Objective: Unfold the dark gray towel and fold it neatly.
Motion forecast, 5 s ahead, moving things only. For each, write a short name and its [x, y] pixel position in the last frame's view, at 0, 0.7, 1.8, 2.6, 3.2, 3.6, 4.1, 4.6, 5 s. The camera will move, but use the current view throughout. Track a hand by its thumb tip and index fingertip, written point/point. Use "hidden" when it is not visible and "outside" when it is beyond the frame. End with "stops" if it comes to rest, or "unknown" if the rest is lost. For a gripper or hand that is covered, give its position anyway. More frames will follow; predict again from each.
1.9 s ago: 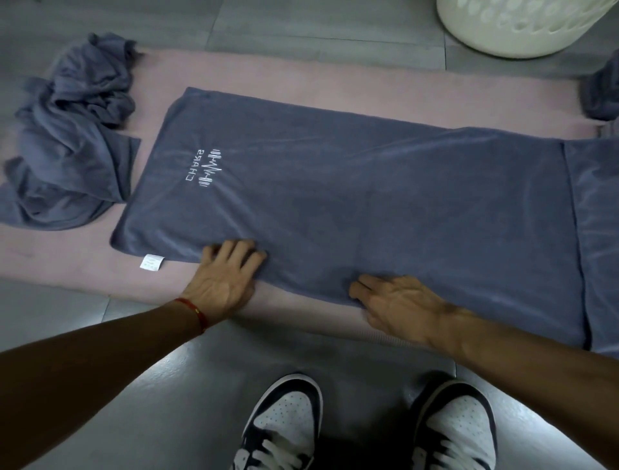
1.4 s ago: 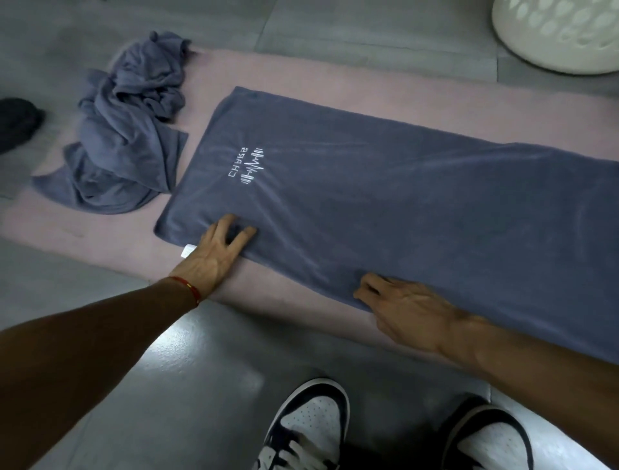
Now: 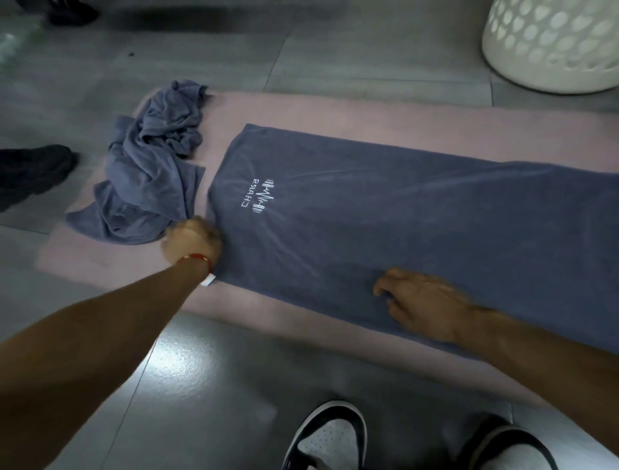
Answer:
dark gray towel with logo: [406, 237] [483, 259] [508, 280] [516, 281] [521, 292] [524, 285] [574, 243] outside outside
left hand: [209, 228]/[200, 232] [381, 198]/[403, 181] outside outside outside outside outside outside outside
right hand: [387, 298]/[374, 288] [441, 282]/[445, 278] outside outside outside outside outside unknown

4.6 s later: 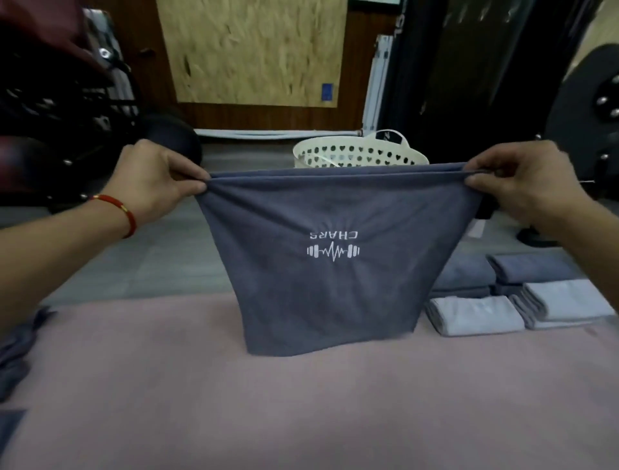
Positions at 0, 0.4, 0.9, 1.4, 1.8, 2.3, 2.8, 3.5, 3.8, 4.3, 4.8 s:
dark gray towel with logo: [334, 257] [258, 243] [271, 290] [270, 337] [278, 376] [291, 433] [296, 437] [300, 441] [299, 436] [298, 416] [300, 417]
left hand: [203, 184]/[205, 176] [99, 174]/[101, 160] [127, 187]/[143, 184] [160, 396]/[164, 385] [174, 469]/[174, 462] outside [199, 408]/[188, 412] [204, 341]/[204, 340] [205, 345]/[207, 336] [208, 323]/[209, 319] [214, 325]/[215, 315]
right hand: [469, 179]/[468, 173] [400, 151]/[401, 143] [376, 185]/[378, 183] [367, 310]/[368, 319] [380, 408]/[386, 398] outside [375, 380]/[390, 369] [349, 320]/[348, 316] [354, 318]/[355, 309] [347, 299]/[347, 292] [348, 303]/[349, 302]

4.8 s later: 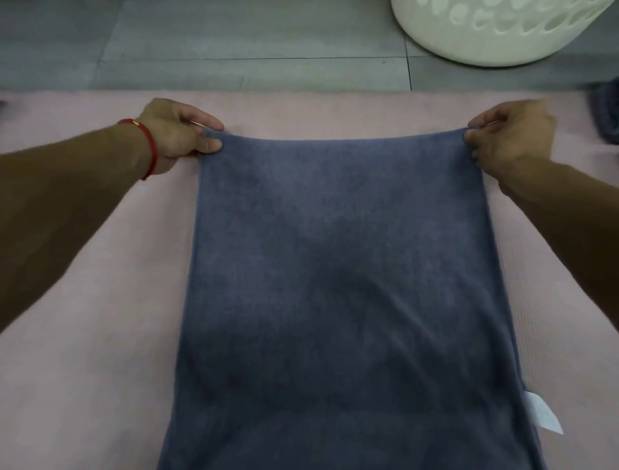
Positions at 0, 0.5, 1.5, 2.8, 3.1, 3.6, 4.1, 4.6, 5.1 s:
dark gray towel with logo: [346, 300] [338, 303] [338, 303] [333, 301] [339, 268] [347, 213] [345, 215] [340, 213] [340, 213]
left hand: [221, 148]/[222, 131] [291, 209]/[281, 168] [236, 424]/[252, 366] [175, 431]/[167, 431] [183, 261]/[179, 261] [213, 149]/[208, 151] [212, 148]/[201, 147] [286, 195]/[275, 155] [324, 232]/[319, 189]
right hand: [464, 133]/[467, 131] [408, 179]/[426, 142] [466, 444]/[467, 379] [537, 417]/[533, 410] [526, 261]/[524, 265] [478, 135]/[495, 141] [461, 138]/[479, 126] [422, 184]/[451, 148] [449, 179]/[493, 182]

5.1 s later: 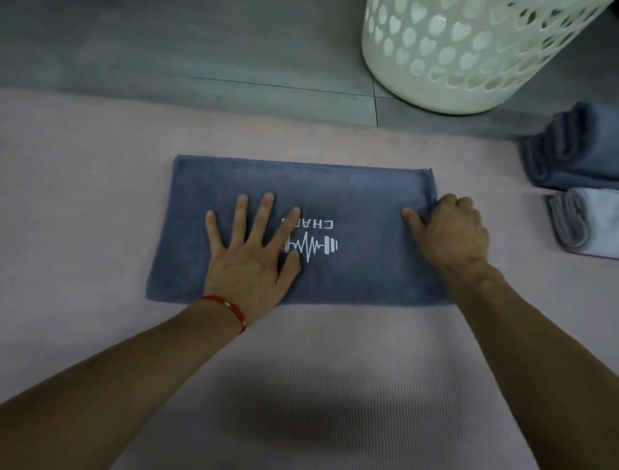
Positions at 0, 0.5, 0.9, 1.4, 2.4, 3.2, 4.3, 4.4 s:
dark gray towel with logo: [309, 233] [306, 231] [308, 231] [270, 237] [247, 231] [316, 379] [326, 359] [326, 353]
left hand: [294, 251]/[290, 209] [295, 251]/[290, 210] [295, 253]/[291, 210] [217, 288]/[234, 232] [193, 276]/[160, 274] [225, 338]/[195, 326] [216, 311]/[214, 310] [219, 309]/[215, 304]
right hand: [408, 208]/[446, 212] [425, 205]/[426, 220] [425, 209]/[432, 220] [318, 169]/[331, 174] [274, 200]/[308, 197] [404, 352]/[409, 349] [352, 281]/[356, 258] [350, 273]/[353, 251]

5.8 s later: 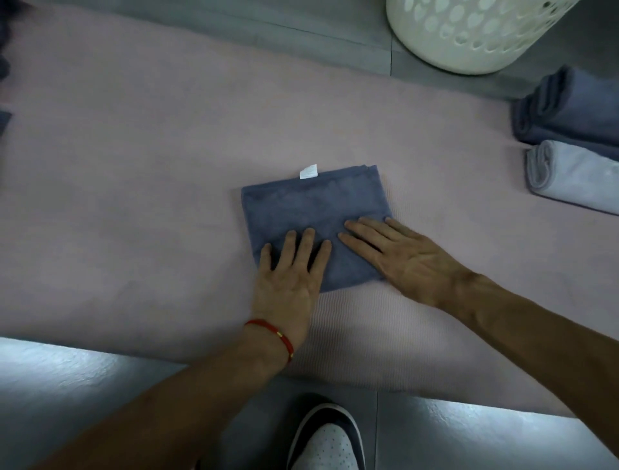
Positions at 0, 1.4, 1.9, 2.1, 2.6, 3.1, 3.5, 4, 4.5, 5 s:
dark gray towel with logo: [317, 223] [302, 240] [307, 242] [310, 243] [438, 247] outside outside outside outside outside
left hand: [301, 288]/[313, 254] [243, 219]/[234, 215] [249, 227]/[243, 226] [250, 232]/[245, 236] [370, 207]/[371, 212] outside outside [617, 134]/[612, 141] [568, 147]/[567, 148] [461, 153]/[435, 131]
right hand: [380, 269]/[351, 233] [302, 233]/[312, 208] [365, 220]/[391, 229] [362, 217]/[377, 232] [504, 229]/[495, 242] outside outside outside outside [494, 139]/[503, 98]

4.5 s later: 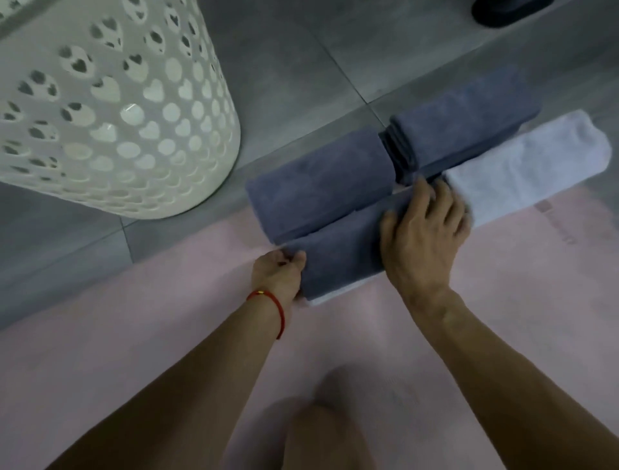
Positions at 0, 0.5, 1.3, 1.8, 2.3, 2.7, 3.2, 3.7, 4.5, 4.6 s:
dark gray towel with logo: [348, 250] [360, 225] [360, 225] [360, 225] [360, 225] [360, 225] [360, 225] [360, 225] [360, 225] hidden
left hand: [304, 251]/[303, 255] [172, 394]/[150, 366] outside outside outside outside outside outside outside outside
right hand: [392, 209]/[423, 182] [191, 361]/[174, 312] outside outside outside outside outside outside outside outside

